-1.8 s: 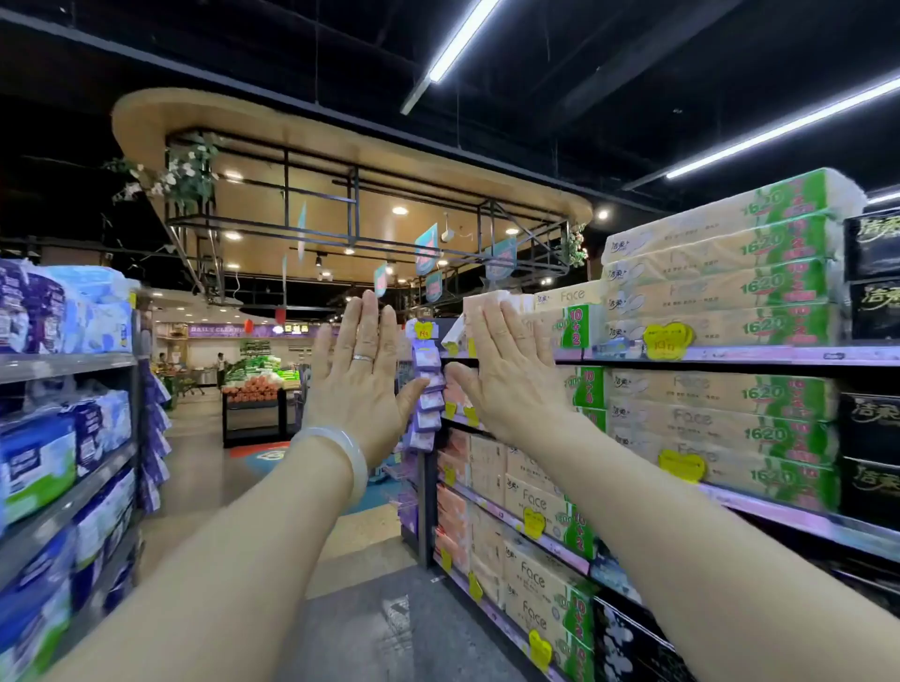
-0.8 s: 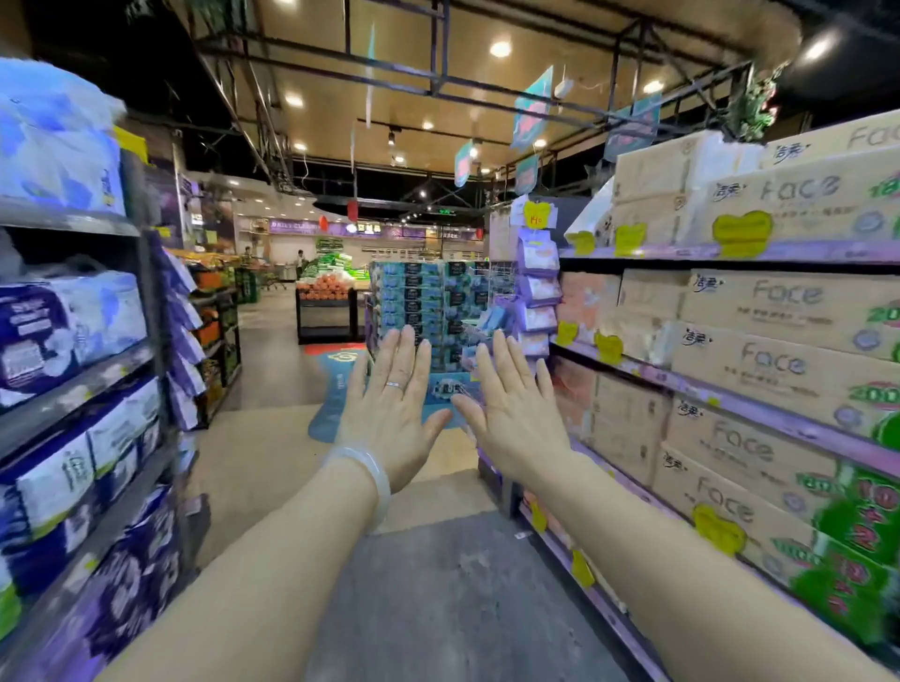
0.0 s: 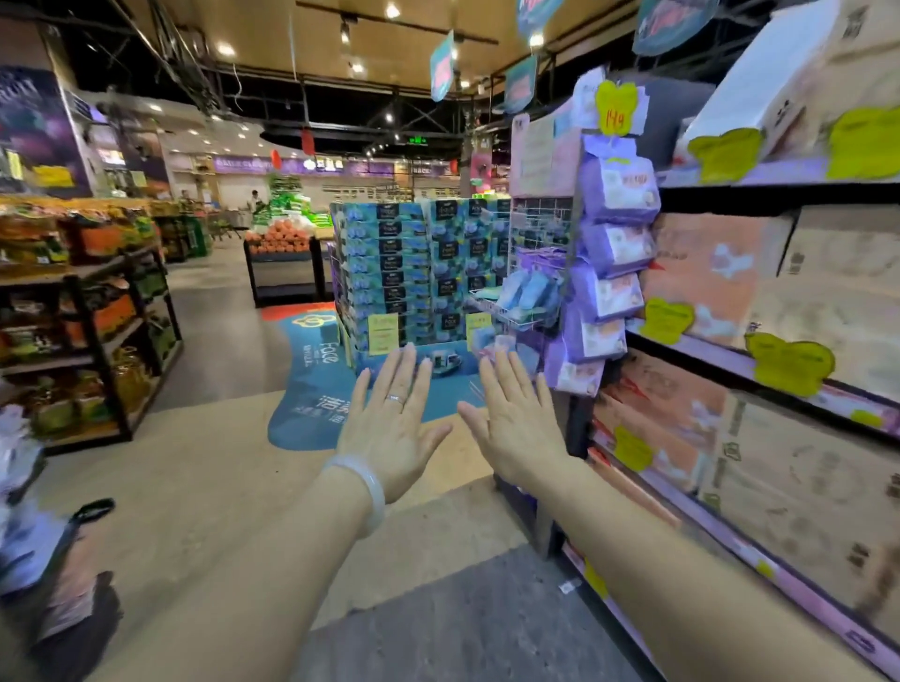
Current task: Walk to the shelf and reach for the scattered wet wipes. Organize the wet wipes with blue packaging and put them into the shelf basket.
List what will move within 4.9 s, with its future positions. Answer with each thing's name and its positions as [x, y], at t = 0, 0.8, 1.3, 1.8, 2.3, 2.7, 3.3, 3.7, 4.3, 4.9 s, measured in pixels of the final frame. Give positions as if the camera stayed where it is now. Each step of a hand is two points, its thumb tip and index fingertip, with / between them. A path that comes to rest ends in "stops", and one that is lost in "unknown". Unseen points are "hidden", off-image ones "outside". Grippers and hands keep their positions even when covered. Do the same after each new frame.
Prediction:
pink wet wipes pack: hidden hidden [504, 285] [504, 285] [497, 278] [489, 259] [487, 254] [480, 253] stops
blue EDI wet wipes pack: hidden [505, 290] [505, 290] [505, 290] [505, 290] [505, 290] [505, 290] [505, 290] [499, 276] [485, 268]
left hand: [447, 418]/[423, 355] [442, 316]/[441, 295] [472, 291]/[475, 273] [479, 306]/[499, 292] [487, 289]/[497, 292] [496, 268]/[499, 267] [500, 269]/[503, 275] [499, 270]/[504, 274] [499, 274]/[501, 274] [504, 288]/[508, 282]
right hand: [460, 399]/[485, 351] [447, 309]/[465, 295] [486, 287]/[504, 275] [499, 284]/[515, 275] [509, 280]/[512, 280] [509, 265]/[506, 264] [509, 254]/[519, 255] [513, 263]/[517, 266] [502, 294]/[525, 275] [504, 287]/[514, 282]

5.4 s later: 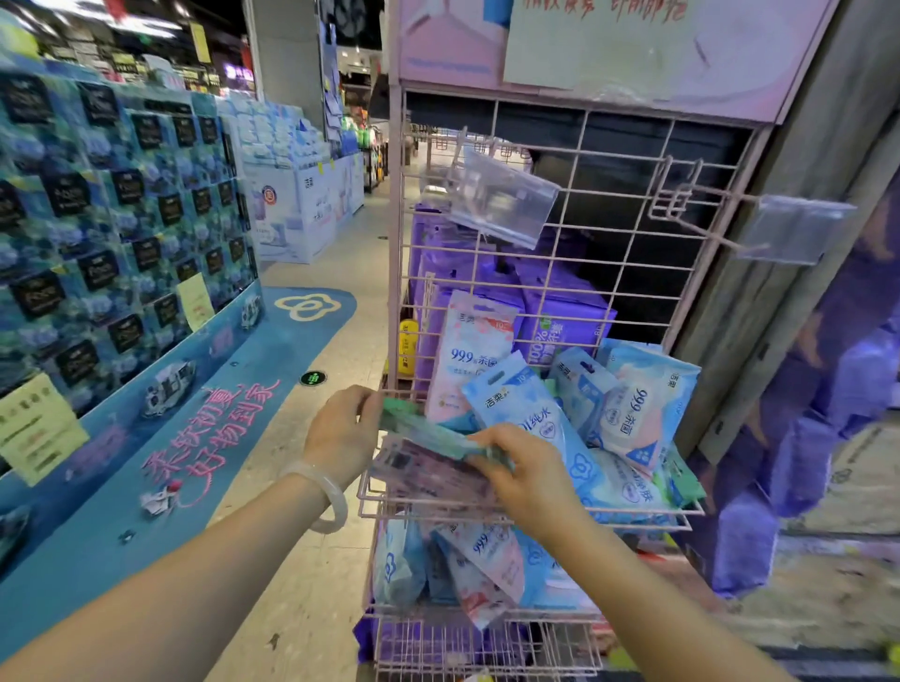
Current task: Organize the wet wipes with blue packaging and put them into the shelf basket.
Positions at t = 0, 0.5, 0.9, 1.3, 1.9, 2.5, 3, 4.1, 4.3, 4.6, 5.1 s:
green wet wipes pack: [436, 433] [472, 422] [432, 411] [430, 420] [432, 445] [421, 440] [425, 445] [420, 418] [416, 416] [419, 427] [414, 415]
blue EDI wet wipes pack: [532, 419] [532, 419] [532, 419] [534, 438] [497, 426] [493, 424] [486, 365] [494, 389] [497, 390] [491, 404] [484, 417]
blue EDI wet wipes pack: [581, 389] [581, 389] [581, 389] [581, 389] [582, 379] [618, 336] [498, 443] [471, 420] [468, 420] [472, 428] [460, 410]
blue and pink lidded wipes pack: [640, 405] [640, 405] [640, 405] [640, 405] [640, 405] [640, 405] [640, 405] [635, 395] [636, 404] [650, 395] [602, 625]
left hand: [377, 391]/[382, 399] [430, 402]/[412, 388] [423, 394]/[419, 386] [419, 400]/[416, 395] [424, 393]/[426, 403] [403, 395]/[423, 403] [413, 399]/[445, 414] [405, 376]/[414, 376] [401, 367]/[409, 370] [407, 377]/[414, 384] [398, 380]/[413, 381]
right hand: [473, 456]/[471, 460] [518, 421]/[517, 442] [576, 401]/[574, 407] [532, 462]/[562, 437] [565, 392]/[588, 378] [653, 320]/[657, 339] [515, 389]/[521, 404] [611, 386]/[669, 359] [621, 417]/[656, 412] [642, 400]/[644, 397] [614, 656]/[593, 624]

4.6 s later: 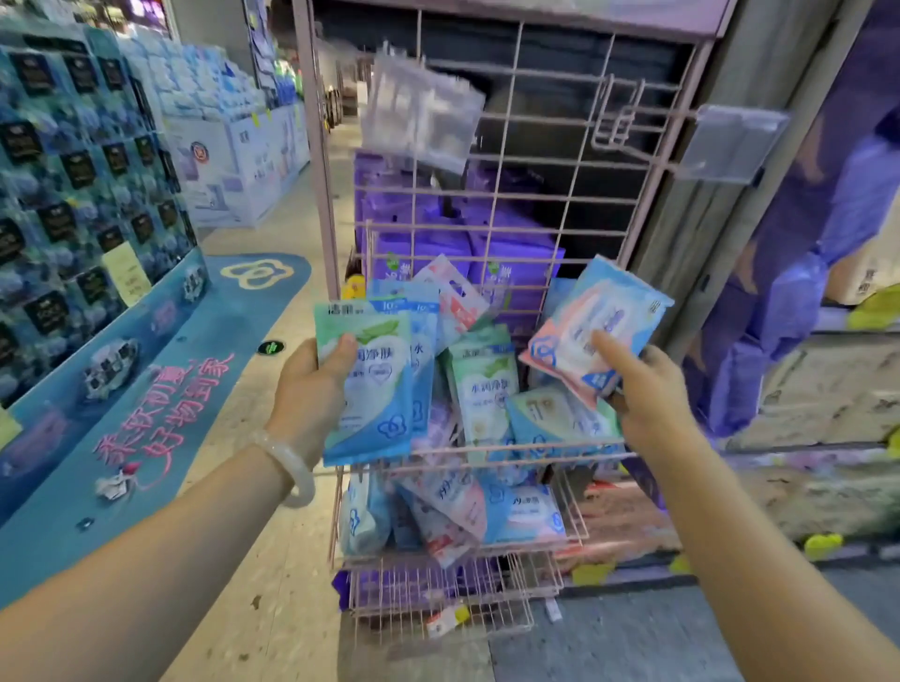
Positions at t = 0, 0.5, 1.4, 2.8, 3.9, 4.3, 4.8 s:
green wet wipes pack: [366, 381] [362, 371] [361, 390] [449, 369] hidden hidden hidden
blue EDI wet wipes pack: [425, 345] [424, 347] [429, 346] [435, 328] stops
blue EDI wet wipes pack: [419, 377] [408, 365] [421, 373] [367, 367] stops
blue and pink lidded wipes pack: [596, 330] [551, 556] [553, 497] stops
green wet wipes pack: [562, 422] [562, 422] [562, 422] [586, 316] [344, 377] [386, 385] [378, 381]
bunch of green wet wipes packs: [487, 391] [487, 391] [487, 391] [487, 391] [494, 390] [492, 394] [544, 343]
left hand: [348, 330]/[355, 337] [339, 334]/[358, 335] [345, 344]/[354, 345] [425, 315]/[426, 320] [352, 342]/[336, 337] [393, 360]/[386, 356] [391, 357]/[373, 349]
right hand: [590, 338]/[593, 336] [566, 578]/[548, 552] [550, 500]/[571, 488] [627, 272]/[643, 276] [470, 406]/[486, 382] [482, 394]/[510, 388] [559, 336]/[580, 353]

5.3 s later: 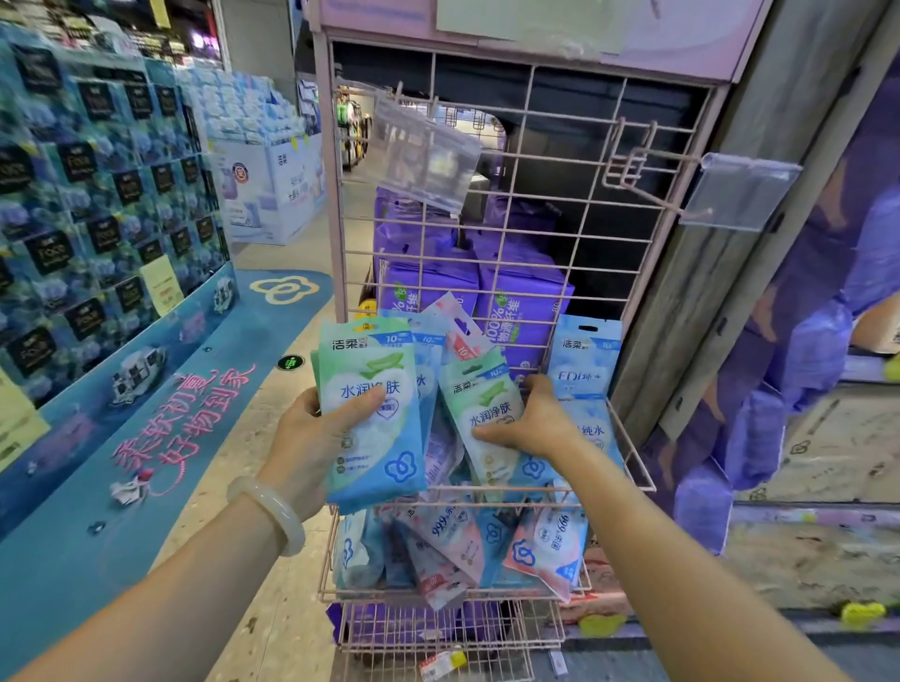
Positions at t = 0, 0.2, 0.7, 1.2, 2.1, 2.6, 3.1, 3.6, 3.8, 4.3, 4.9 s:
blue EDI wet wipes pack: [429, 366] [429, 366] [429, 366] [429, 366] [434, 372] [423, 383] [421, 380] [422, 384] [421, 382] [369, 333] [391, 351]
blue EDI wet wipes pack: [356, 401] [356, 401] [356, 401] [356, 401] [379, 405] [365, 409] [368, 409] [371, 411] [369, 412] [332, 396] [350, 410]
green wet wipes pack: [371, 415] [369, 415] [443, 401] [484, 419] [498, 406] [603, 368] [503, 400] [490, 400] [493, 400] [508, 407] [503, 422]
bunch of green wet wipes packs: [488, 415] [498, 419] [514, 353] [506, 316] [457, 390] [540, 358] [516, 321] [478, 319] [478, 322] [473, 351] [491, 340]
left hand: [381, 391]/[367, 384] [381, 392]/[368, 382] [449, 375]/[478, 369] [494, 393]/[495, 375] [417, 390]/[377, 358] [404, 393]/[372, 366] [391, 387]/[357, 375] [384, 393]/[366, 384] [377, 397]/[377, 388] [323, 363]/[342, 365] [344, 377]/[364, 373]
right hand: [473, 428]/[519, 387] [474, 430]/[495, 404] [491, 356]/[472, 367] [476, 442]/[467, 385] [493, 419]/[473, 408] [586, 388]/[576, 368] [484, 426]/[509, 382] [474, 403]/[500, 363] [474, 418]/[490, 387] [492, 407]/[507, 384] [500, 410]/[524, 409]

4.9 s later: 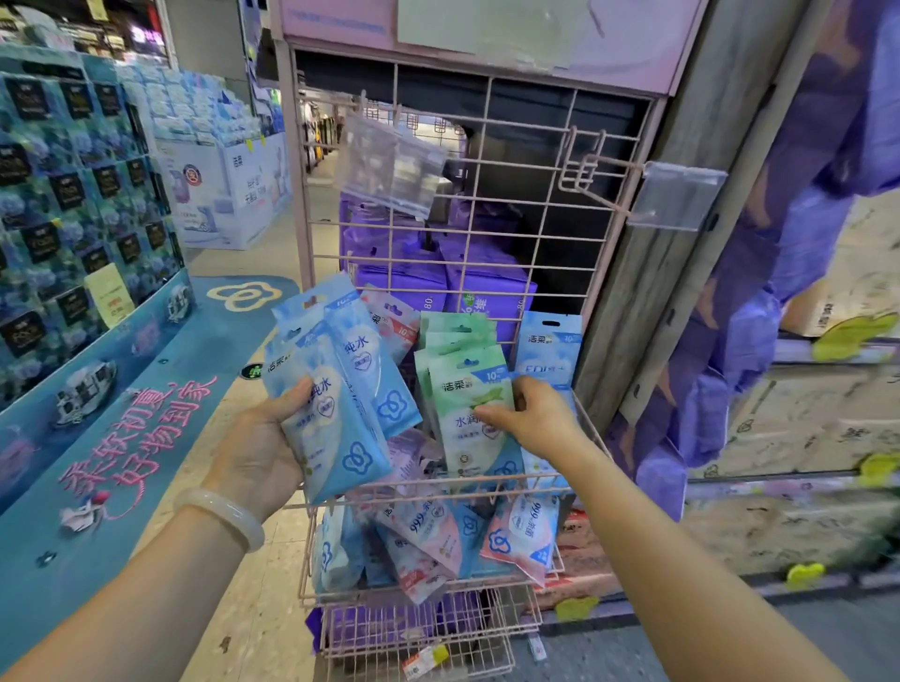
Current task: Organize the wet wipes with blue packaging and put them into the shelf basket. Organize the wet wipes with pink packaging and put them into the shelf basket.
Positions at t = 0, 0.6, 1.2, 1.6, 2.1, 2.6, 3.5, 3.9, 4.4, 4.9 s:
pink wet wipes pack: [392, 326] [392, 326] [392, 326] [392, 326] [392, 326] [392, 326] [392, 326] [376, 333] [344, 316] [346, 371]
blue EDI wet wipes pack: [366, 352] [453, 366] [611, 364] [555, 347] [553, 349] [547, 366] hidden hidden hidden hidden
blue EDI wet wipes pack: [326, 412] [408, 422] [577, 402] [555, 407] [557, 398] [542, 417] stops
pink wet wipes pack: [401, 467] [401, 467] [401, 467] [401, 467] [401, 467] [401, 467] [357, 392] [350, 355] [317, 347] [322, 388]
pink wet wipes pack: hidden hidden hidden hidden hidden hidden [367, 461] [367, 461] [367, 461] [354, 447]
left hand: [318, 380]/[338, 375] [395, 391]/[407, 387] [576, 379]/[558, 371] [575, 405]/[534, 412] [556, 396]/[492, 353] [334, 404]/[346, 381] [361, 421]/[355, 397] [334, 360]/[330, 363] [327, 362]/[304, 347] [333, 408]/[321, 385]
right hand: [472, 405]/[495, 403] [527, 396]/[545, 409] [593, 382]/[588, 377] [558, 422]/[560, 399] [548, 406]/[562, 368] [434, 451]/[429, 435] [399, 365]/[399, 368] [382, 359]/[382, 376] [371, 329]/[336, 348] [331, 477]/[354, 442]

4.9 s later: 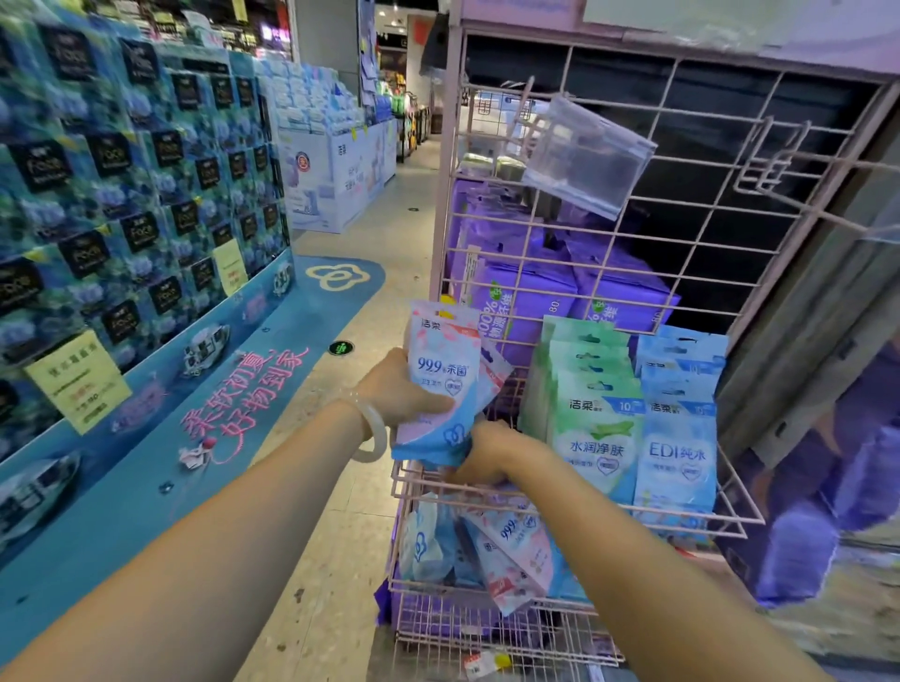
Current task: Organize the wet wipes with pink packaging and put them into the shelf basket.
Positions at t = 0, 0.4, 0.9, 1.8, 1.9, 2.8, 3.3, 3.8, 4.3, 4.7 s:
pink wet wipes pack: [489, 374] [454, 353] [377, 347] hidden hidden hidden hidden hidden hidden hidden
pink wet wipes pack: [439, 382] [387, 354] [322, 375] [455, 391] [459, 393] [465, 404] [458, 424] stops
pink wet wipes pack: [464, 446] [454, 433] [493, 392] [497, 315] [507, 378] [473, 307] stops
pink wet wipes pack: [516, 541] [516, 541] [516, 541] [516, 541] [516, 541] [516, 541] [516, 541] [505, 531] [493, 530] [500, 554]
left hand: [446, 404]/[433, 378] [398, 375]/[399, 353] [344, 369]/[359, 358] [467, 408]/[468, 376] [468, 413]/[473, 378] [481, 380]/[488, 348] [455, 453]/[422, 416] [483, 601]/[473, 582] [495, 597]/[496, 592] [498, 595]/[498, 599]
right hand: [438, 472]/[458, 439] [434, 476]/[476, 418] [485, 358]/[490, 370] [515, 334]/[512, 348] [512, 334]/[502, 343] [477, 297]/[475, 343] [552, 459]/[529, 473] [493, 551]/[524, 510] [489, 553]/[511, 506] [508, 518]/[525, 526]

